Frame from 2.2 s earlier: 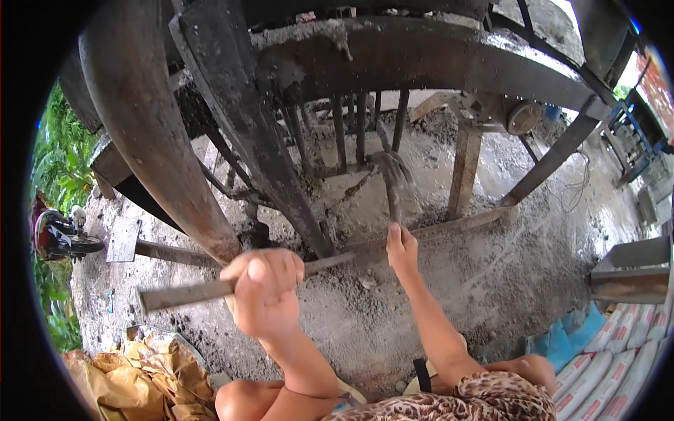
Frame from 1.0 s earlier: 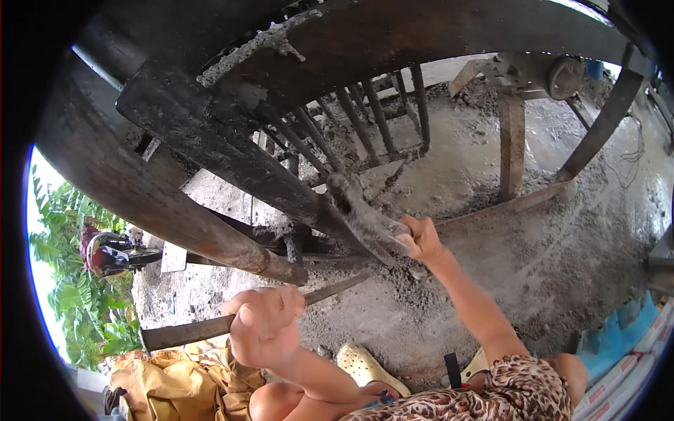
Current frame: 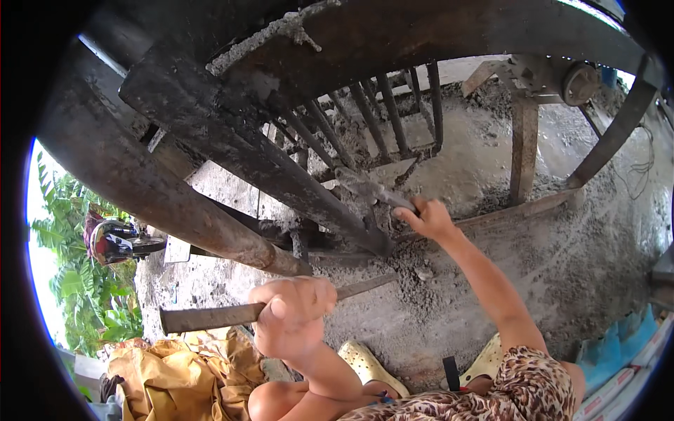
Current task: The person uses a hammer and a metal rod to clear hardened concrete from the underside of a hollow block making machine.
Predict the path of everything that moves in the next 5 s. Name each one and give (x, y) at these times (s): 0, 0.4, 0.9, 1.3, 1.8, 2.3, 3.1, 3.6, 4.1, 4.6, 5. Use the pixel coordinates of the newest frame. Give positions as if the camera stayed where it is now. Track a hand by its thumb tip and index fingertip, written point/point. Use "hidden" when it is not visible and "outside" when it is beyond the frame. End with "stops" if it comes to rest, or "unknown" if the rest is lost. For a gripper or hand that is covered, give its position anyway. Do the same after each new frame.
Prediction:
claw hammer: (386, 197) (377, 197) (458, 164) (467, 180) (420, 296) (465, 381) (538, 225) (518, 205) (497, 260) (421, 332) (419, 308)
metal chisel rod: (284, 307) (286, 318) (292, 318) (321, 279) (330, 280) (337, 281) (342, 414) (280, 355) (290, 318) (299, 261) (307, 249)
left hand: (269, 303)/(288, 329) (266, 315)/(291, 338) (247, 385)/(298, 311) (312, 325)/(332, 255) (371, 255)/(346, 251) (365, 255)/(357, 250) outside/(368, 393) (292, 377)/(297, 328) (301, 317)/(307, 299) (330, 266)/(327, 278) (333, 239)/(330, 246)
right hand: (400, 212)/(413, 212) (395, 215)/(409, 219) (460, 201)/(455, 219) (473, 216)/(464, 229) (454, 284)/(476, 250) (541, 314)/(540, 317) (556, 260)/(570, 213) (537, 245)/(525, 240) (523, 301)/(517, 266) (455, 343)/(491, 295) (451, 317)/(490, 277)

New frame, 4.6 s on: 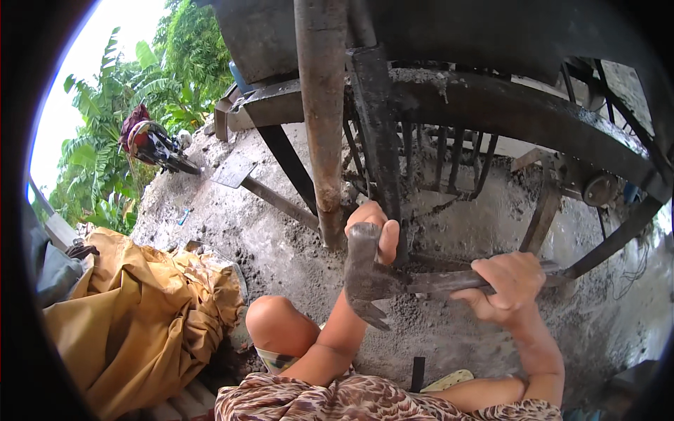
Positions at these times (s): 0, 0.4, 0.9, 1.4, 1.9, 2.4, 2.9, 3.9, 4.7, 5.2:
claw hammer: (432, 283) (431, 275) (423, 318) (416, 322) (417, 318) (410, 309) (412, 310) (424, 322) (430, 312) (442, 300)
metal chisel rod: (371, 210) (373, 209) (358, 252) (342, 242) (346, 240) (349, 236) (359, 234) (371, 214) (359, 214) (313, 246)
left hand: (393, 219)/(379, 232) (395, 209)/(387, 216) (370, 227)/(367, 244) (348, 217)/(352, 233) (353, 221)/(356, 234) (359, 215)/(360, 230) (370, 216)/(367, 230) (395, 205)/(379, 217) (383, 236)/(378, 241) (291, 222)/(310, 250)
right hand: (451, 297)/(482, 275) (450, 288)/(483, 271) (445, 322)/(474, 292) (440, 329)/(472, 297) (441, 325)/(473, 291) (438, 305)/(473, 287) (438, 307)/(475, 282) (450, 330)/(483, 305) (447, 322)/(474, 300) (464, 310)/(485, 293)

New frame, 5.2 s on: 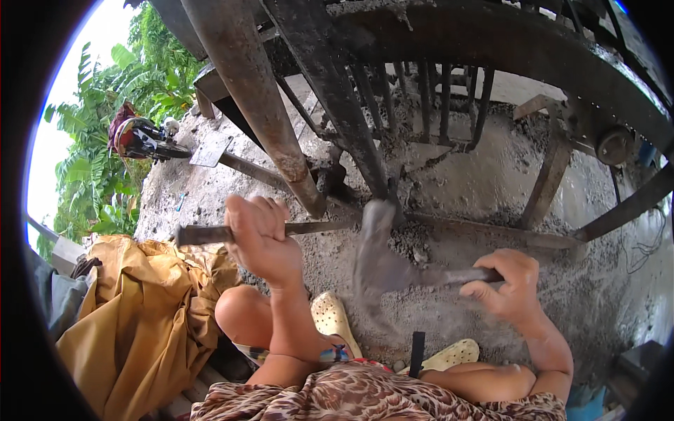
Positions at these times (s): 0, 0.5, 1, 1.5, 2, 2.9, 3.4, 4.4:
claw hammer: (432, 278) (544, 234) (468, 249) (434, 198) (427, 205) (465, 248) (460, 251) (468, 256)
metal chisel rod: (263, 230) (400, 247) (436, 192) (402, 245) (401, 256) (423, 186) (443, 172) (437, 166)
left hand: (232, 208)/(262, 235) (388, 244)/(400, 257) (425, 185)/(426, 201) (387, 233)/(393, 258) (386, 245)/(393, 265) (424, 175)/(421, 191) (443, 147)/(440, 171) (449, 148)/(437, 166)
right hand: (458, 292)/(484, 269) (545, 257)/(528, 280) (479, 266)/(471, 282) (442, 212)/(443, 225) (437, 221)/(444, 232) (468, 262)/(460, 280) (465, 266)/(457, 286) (471, 272)/(461, 291)

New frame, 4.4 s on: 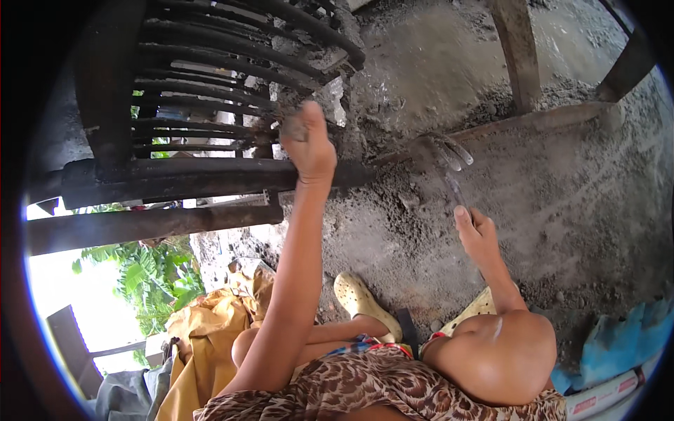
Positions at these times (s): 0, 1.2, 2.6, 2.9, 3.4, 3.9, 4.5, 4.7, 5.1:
claw hammer: (453, 185) (463, 192) (454, 197) (463, 197) (458, 196) (455, 198) (450, 198) (452, 198) (446, 202)
metal chisel rod: (303, 126) (272, 138) (273, 126) (289, 122) (297, 163) (295, 156) (287, 150) (321, 142) (319, 115)
left hand: (301, 97)/(307, 125) (252, 101)/(276, 138) (265, 69)/(287, 111) (289, 82)/(299, 114) (286, 136)/(298, 158) (280, 122)/(302, 150) (283, 110)/(301, 138) (318, 103)/(325, 136) (325, 86)/(328, 115)
right hand: (460, 209)/(464, 232) (469, 213)/(472, 236) (463, 216)/(466, 238) (471, 218)/(470, 240) (469, 222)/(471, 242) (463, 217)/(464, 240) (461, 217)/(463, 239) (463, 221)/(465, 244) (458, 221)/(460, 241)

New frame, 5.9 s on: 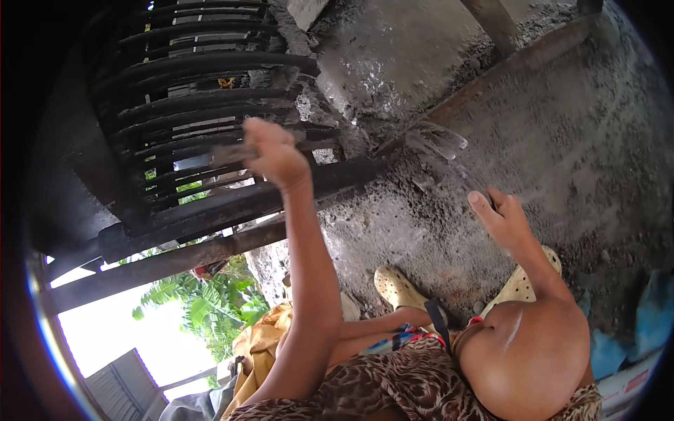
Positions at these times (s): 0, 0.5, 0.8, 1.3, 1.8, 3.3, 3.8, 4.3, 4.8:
claw hammer: (460, 171) (455, 172) (460, 168) (456, 124) (295, 7) (340, 26) (341, 52) (459, 155) (452, 148)
metal chisel rod: (269, 149) (315, 141) (245, 209) (226, 257) (239, 280) (266, 267) (263, 265) (271, 274) (455, 198)
left hand: (253, 115)/(275, 137) (316, 118)/(322, 142) (180, 256)/(230, 226) (168, 296)/(208, 248) (186, 304)/(226, 272) (212, 294)/(260, 263) (210, 293)/(262, 253) (304, 279)/(305, 246) (500, 263)/(489, 244)
right hand: (471, 195)/(483, 215) (471, 196)/(486, 214) (473, 192)/(488, 212) (465, 152)/(463, 139) (321, 16)/(335, 17) (360, 49)/(366, 42) (373, 73)/(375, 63) (478, 164)/(480, 144) (436, 152)/(430, 160)

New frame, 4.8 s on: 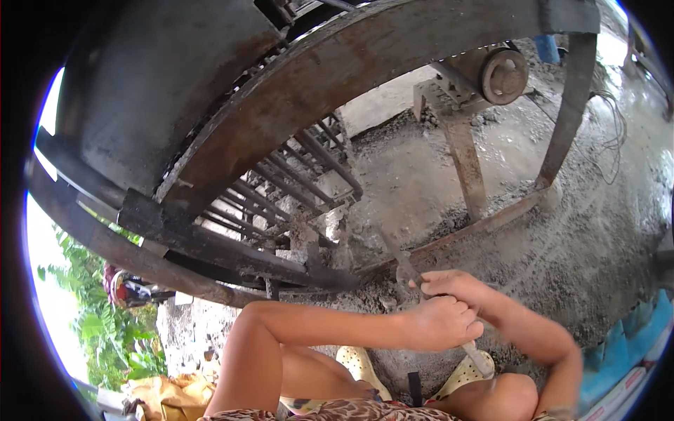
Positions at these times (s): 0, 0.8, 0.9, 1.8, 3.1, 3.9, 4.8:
metal chisel rod: (434, 302) (390, 199) (390, 196) (386, 212) (373, 203) (379, 202) (363, 168)
left hand: (459, 340)/(454, 326) (353, 292)/(342, 250) (352, 293)/(342, 250) (354, 303)/(342, 264) (330, 315)/(326, 284) (349, 305)/(346, 280) (313, 329)/(308, 309)
right hand: (428, 275)/(418, 280) (408, 210)/(401, 190) (405, 208)/(399, 190) (392, 224)/(392, 212) (376, 210)/(379, 199) (387, 212)/(387, 200) (373, 177)/(373, 168)

